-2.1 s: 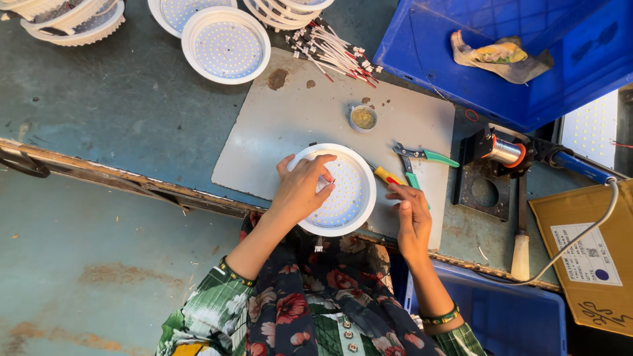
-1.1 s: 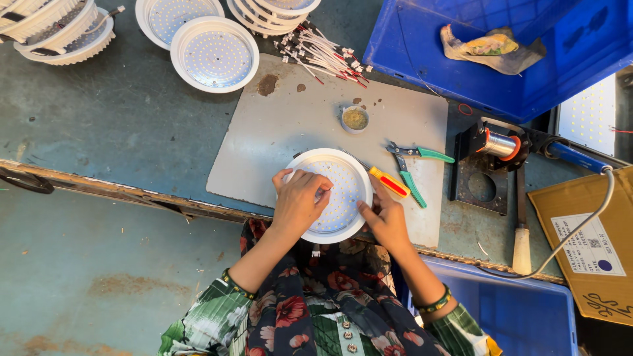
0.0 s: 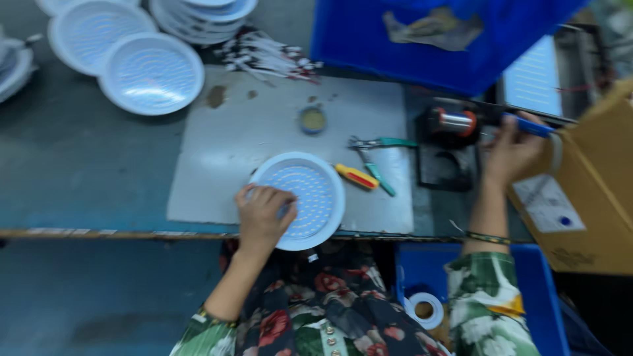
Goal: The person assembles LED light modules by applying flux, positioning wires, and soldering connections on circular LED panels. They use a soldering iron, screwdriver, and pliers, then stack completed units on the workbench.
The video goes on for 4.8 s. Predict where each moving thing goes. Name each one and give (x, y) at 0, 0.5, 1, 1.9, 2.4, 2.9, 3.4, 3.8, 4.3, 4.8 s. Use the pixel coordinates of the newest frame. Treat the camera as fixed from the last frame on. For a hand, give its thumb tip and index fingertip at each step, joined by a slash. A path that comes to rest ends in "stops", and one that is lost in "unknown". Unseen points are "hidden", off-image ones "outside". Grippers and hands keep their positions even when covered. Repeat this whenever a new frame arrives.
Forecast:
blue soldering iron: (524, 125) (554, 174) (385, 206) (370, 205) (365, 204) (361, 204) (356, 204) (347, 205) (404, 193) (436, 190)
left hand: (294, 205)/(291, 200) (293, 204)/(293, 200) (294, 202)/(293, 199) (297, 205)/(296, 200) (297, 203)/(297, 199) (297, 203)/(296, 200) (297, 203)/(296, 199) (299, 203)/(298, 199) (299, 202)/(298, 198) (259, 232)/(259, 224)
right hand: (509, 106)/(526, 103) (579, 202)/(550, 185) (378, 216)/(385, 198) (368, 214)/(374, 198) (361, 213)/(367, 196) (358, 212)/(363, 196) (347, 207)/(356, 195) (337, 208)/(346, 198) (405, 198)/(412, 183) (440, 191)/(442, 182)

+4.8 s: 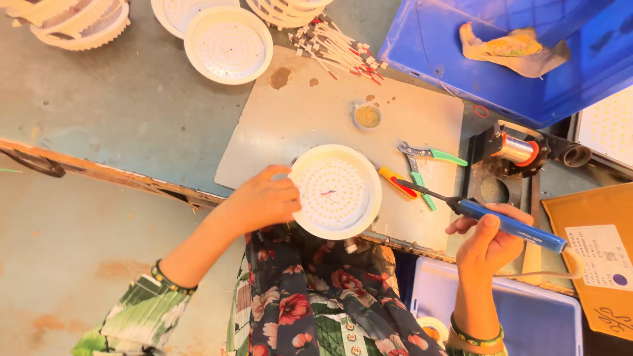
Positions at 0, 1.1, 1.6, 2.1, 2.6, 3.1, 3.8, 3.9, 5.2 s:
round white LED panel with wires: (334, 192) (324, 189) (321, 186) (345, 183) stops
blue soldering iron: (487, 215) (494, 212) (497, 214) (490, 213) (492, 217) (488, 215) (440, 207) (435, 205) (405, 205)
left hand: (293, 217)/(295, 209) (319, 190)/(317, 185) (297, 218)/(313, 193) (358, 231)/(354, 219) (353, 181)/(350, 181) (346, 187)/(344, 184) (340, 188)/(343, 182) stops
right hand: (489, 217)/(492, 209) (501, 218)/(501, 208) (505, 219)/(504, 209) (496, 216)/(494, 208) (497, 220)/(500, 211) (492, 217)/(495, 209) (441, 209)/(446, 200) (435, 206)/(441, 197) (395, 206)/(407, 196)

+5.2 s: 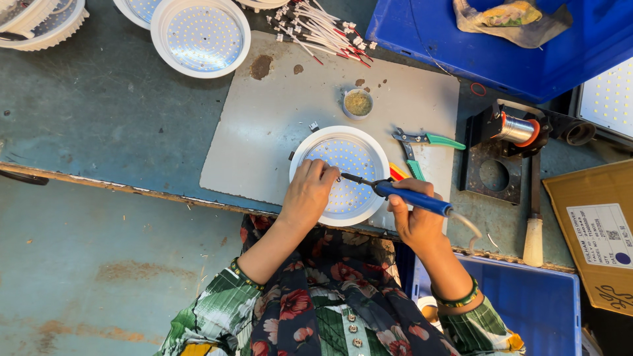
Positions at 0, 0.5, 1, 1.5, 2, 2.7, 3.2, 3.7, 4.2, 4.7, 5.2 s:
round white LED panel with wires: (339, 176) (339, 176) (341, 176) (341, 176) (339, 176) (338, 179) (339, 182) (330, 186) (341, 177) (305, 146) (89, 91)
blue soldering iron: (400, 194) (398, 188) (390, 196) (431, 193) (601, 216) outside outside outside hidden hidden hidden
left hand: (329, 183)/(336, 172) (328, 183)/(336, 172) (329, 182)/(336, 172) (328, 183)/(336, 173) (314, 182)/(322, 165) (295, 181)/(286, 164) (297, 185)/(288, 168) (292, 187)/(285, 171) (303, 169)/(291, 154) (263, 147)/(257, 136) (67, 106)/(56, 104)
right hand: (389, 195)/(401, 184) (390, 185)/(401, 178) (375, 197)/(390, 185) (423, 190)/(435, 183) (605, 218)/(595, 211) outside outside/(627, 211) outside (560, 167)/(582, 162) (408, 187)/(426, 170) (405, 184)/(420, 169)

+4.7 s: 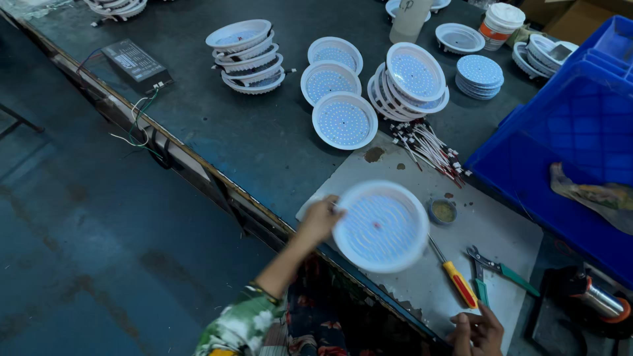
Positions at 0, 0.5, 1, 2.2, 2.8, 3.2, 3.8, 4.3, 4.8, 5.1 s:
round white LED panel with wires: (380, 226) (260, 125) (265, 113) (271, 128) stops
stained yellowish rag: (596, 194) (596, 194) (596, 194) (596, 194) (596, 194) (596, 194) (608, 174) (409, 257) (402, 285) (405, 298)
stack of white LED panels: (246, 57) (246, 57) (246, 57) (249, 53) hidden hidden (256, 68) stops
left hand: (346, 211)/(343, 201) (239, 127)/(232, 124) (245, 118)/(232, 116) (273, 86)/(267, 88) unknown

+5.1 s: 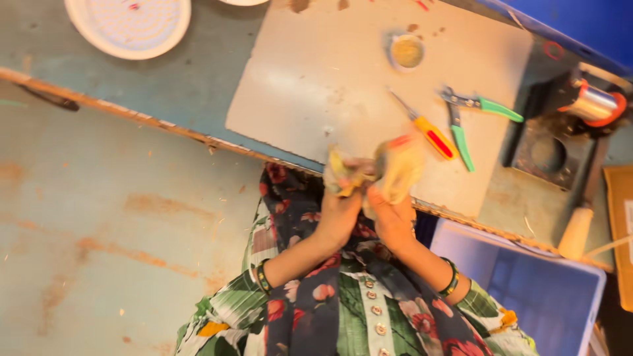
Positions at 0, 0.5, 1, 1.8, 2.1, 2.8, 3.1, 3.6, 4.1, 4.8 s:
stained yellowish rag: (378, 173) (408, 164) (423, 173) (396, 177) (403, 178) (444, 171) (365, 189) (358, 178) (367, 188) outside
left hand: (363, 186)/(369, 171) (381, 193)/(386, 183) (341, 181)/(368, 172) (360, 208)/(368, 176) (356, 199)/(372, 184) (304, 162)/(372, 156) (342, 189)/(368, 144) (354, 194)/(352, 157) (307, 158)/(283, 122) (308, 144)/(297, 118)
right hand: (379, 185)/(368, 176) (417, 167)/(395, 171) (471, 168)/(428, 149) (426, 165)/(398, 156) (444, 166)/(413, 156) (484, 171)/(453, 148) (355, 222)/(360, 194) (376, 166)/(347, 174) (393, 176)/(362, 178) outside

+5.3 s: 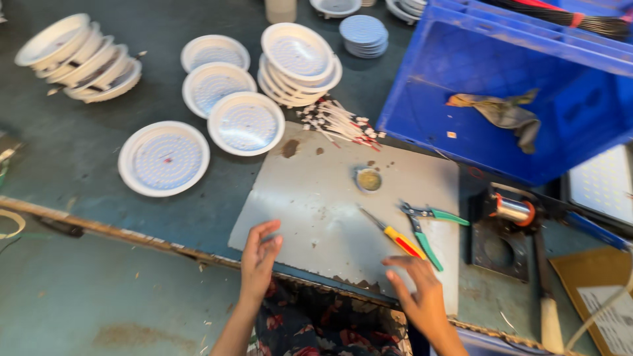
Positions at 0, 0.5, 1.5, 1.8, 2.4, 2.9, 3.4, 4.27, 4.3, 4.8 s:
round white LED panel: (246, 124) (245, 123) (268, 177) (324, 231) (294, 236) (306, 241) (311, 245) (318, 244) (317, 244) (315, 240)
yellow and red screwdriver: (394, 235) (394, 235) (394, 235) (394, 235) (391, 232) (363, 288) (365, 292) (361, 287) (361, 286) (360, 295)
left hand: (280, 237)/(276, 222) (242, 152)/(248, 132) (229, 172)/(236, 168) (278, 229)/(284, 218) (283, 253)/(279, 236) (300, 259)/(296, 243) (310, 268)/(305, 252) (316, 277)/(309, 268) (316, 277)/(309, 269) (312, 268)/(308, 255)
right hand: (390, 271)/(390, 260) (398, 280)/(404, 266) (392, 276)/(398, 263) (370, 242)/(366, 222) (393, 244)/(402, 230) (370, 304)/(371, 284) (371, 308)/(371, 289) (367, 308)/(360, 291) (367, 308)/(359, 292) (366, 302)/(354, 290)

